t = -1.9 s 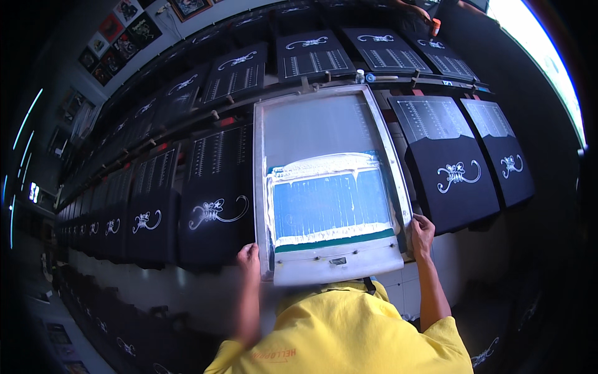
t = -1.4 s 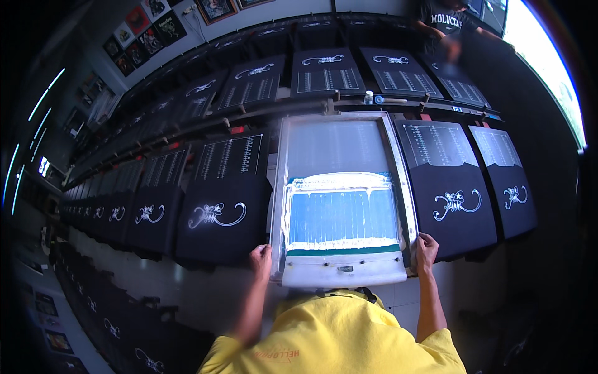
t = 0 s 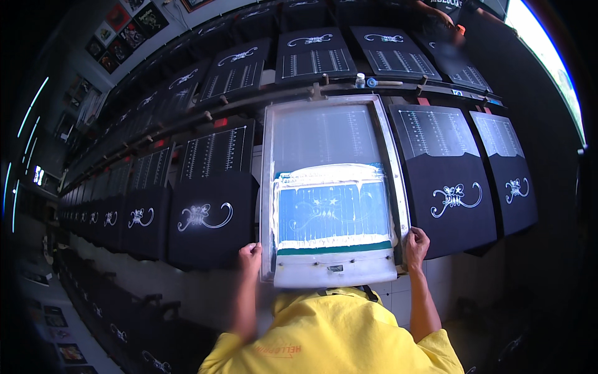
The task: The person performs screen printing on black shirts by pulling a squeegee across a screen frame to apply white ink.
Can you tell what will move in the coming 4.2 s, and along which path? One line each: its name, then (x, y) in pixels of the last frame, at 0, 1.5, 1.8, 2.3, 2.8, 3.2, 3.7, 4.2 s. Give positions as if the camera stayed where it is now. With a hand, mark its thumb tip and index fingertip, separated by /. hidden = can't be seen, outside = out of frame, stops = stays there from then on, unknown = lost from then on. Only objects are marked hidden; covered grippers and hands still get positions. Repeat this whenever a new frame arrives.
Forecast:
metal squeegee with green blade: (335, 266) (336, 256) (335, 254) (336, 245) (333, 190) (331, 192) (334, 252) (332, 219)
left hand: (259, 243)/(258, 246) (282, 263)/(288, 255) (279, 260)/(286, 251) (283, 248)/(288, 240) (280, 194)/(286, 188) (275, 195)/(282, 188) (281, 259)/(286, 250) (280, 225)/(285, 215)
right hand: (412, 232)/(410, 228) (390, 261)/(387, 248) (390, 259)/(389, 247) (392, 248)/(388, 238) (386, 190)/(384, 183) (387, 194)/(384, 186) (391, 254)/(386, 243) (387, 226)/(384, 212)

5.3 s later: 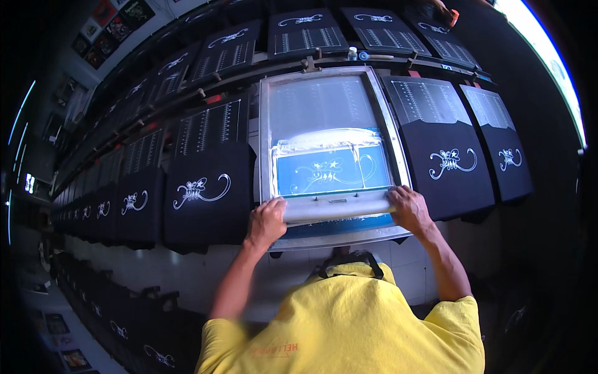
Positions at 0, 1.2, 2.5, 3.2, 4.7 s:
aluminium screen printing frame: (328, 151) (325, 151) (328, 149) (373, 143) (435, 139)
metal squeegee with green blade: (336, 205) (339, 232) (335, 232) (381, 232) (446, 212)
left hand: (277, 212)/(283, 202) (248, 220)/(253, 217) (256, 216)/(258, 221) (283, 219)/(288, 222) (384, 199)/(380, 206)
right hand: (395, 204)/(391, 196) (418, 205)/(419, 196) (410, 196)/(408, 197) (449, 191)/(446, 187) (487, 184)/(484, 181)

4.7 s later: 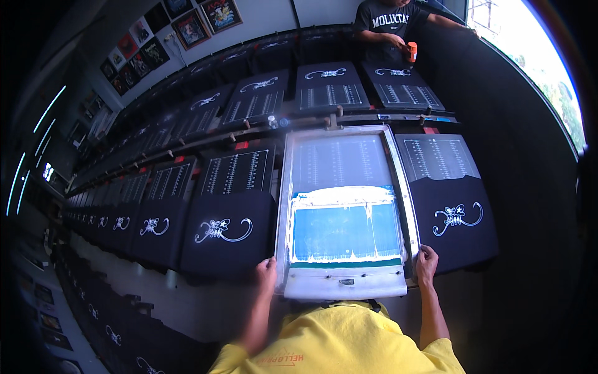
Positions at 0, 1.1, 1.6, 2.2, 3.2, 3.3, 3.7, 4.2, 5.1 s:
metal squeegee with green blade: (346, 280) (346, 280) (348, 279) (349, 270) (348, 272) (346, 267) (346, 278) (345, 228) (346, 261)
left hand: (273, 257)/(274, 263) (276, 256)/(273, 263) (298, 291)/(292, 276) (297, 280)/(305, 266) (299, 278)/(302, 270) (297, 275)/(301, 265) (296, 281)/(302, 272) (300, 229)/(302, 226) (294, 263)/(298, 258)
right hand: (420, 250)/(419, 246) (419, 249)/(417, 245) (403, 275)/(405, 261) (399, 275)/(392, 260) (398, 276)/(394, 265) (398, 272)/(393, 260) (398, 281)/(394, 271) (394, 230)/(391, 224) (398, 263)/(394, 254)

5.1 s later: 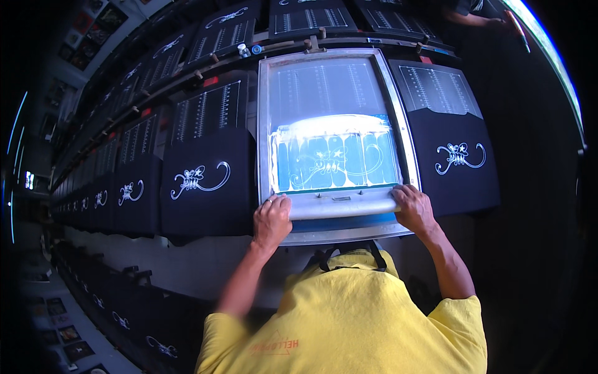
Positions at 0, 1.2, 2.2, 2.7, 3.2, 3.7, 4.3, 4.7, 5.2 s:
aluminium screen printing frame: (332, 140) (332, 140) (332, 140) (333, 137) (329, 137) (329, 137) (333, 140) (367, 138) (426, 133)
metal squeegee with green blade: (341, 203) (332, 130) (342, 221) (340, 222) (336, 225) (335, 226) (339, 225) (379, 233) (440, 204)
left hand: (281, 208)/(286, 201) (273, 138)/(279, 131) (288, 238)/(292, 221) (260, 215)/(252, 206) (253, 209)/(252, 211) (252, 205)/(251, 217) (249, 202)/(253, 212) (284, 214)/(289, 222) (376, 195)/(372, 200)
right hand: (400, 204)/(396, 194) (388, 126)/(382, 121) (385, 237)/(391, 213) (421, 203)/(425, 192) (416, 200)/(413, 196) (416, 196)/(413, 193) (419, 192)/(417, 188) (451, 193)/(448, 189) (482, 178)/(479, 174)

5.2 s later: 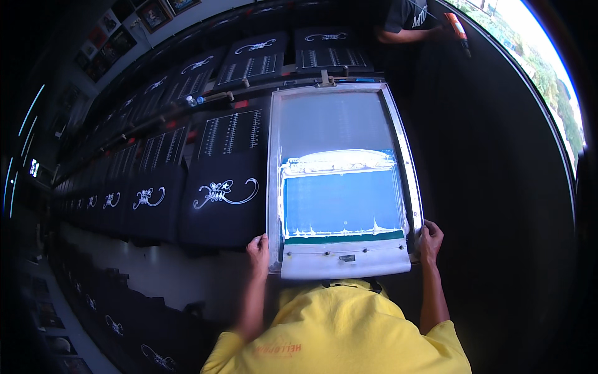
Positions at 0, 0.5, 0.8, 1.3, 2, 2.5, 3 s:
metal squeegee with green blade: (346, 256) (353, 250) (355, 247) (351, 246) (348, 248) (350, 246) (347, 242)
left hand: (263, 236)/(265, 241) (275, 229)/(274, 234) (276, 226)/(275, 228) (274, 224)/(273, 226) (275, 225)/(273, 228) (279, 222)/(276, 230) (276, 250)/(278, 262)
right hand: (424, 227)/(421, 222) (427, 222)/(425, 218) (429, 218)/(426, 215) (425, 220)/(422, 215) (420, 219)/(418, 216) (424, 216)/(422, 211) (378, 263)/(371, 243)

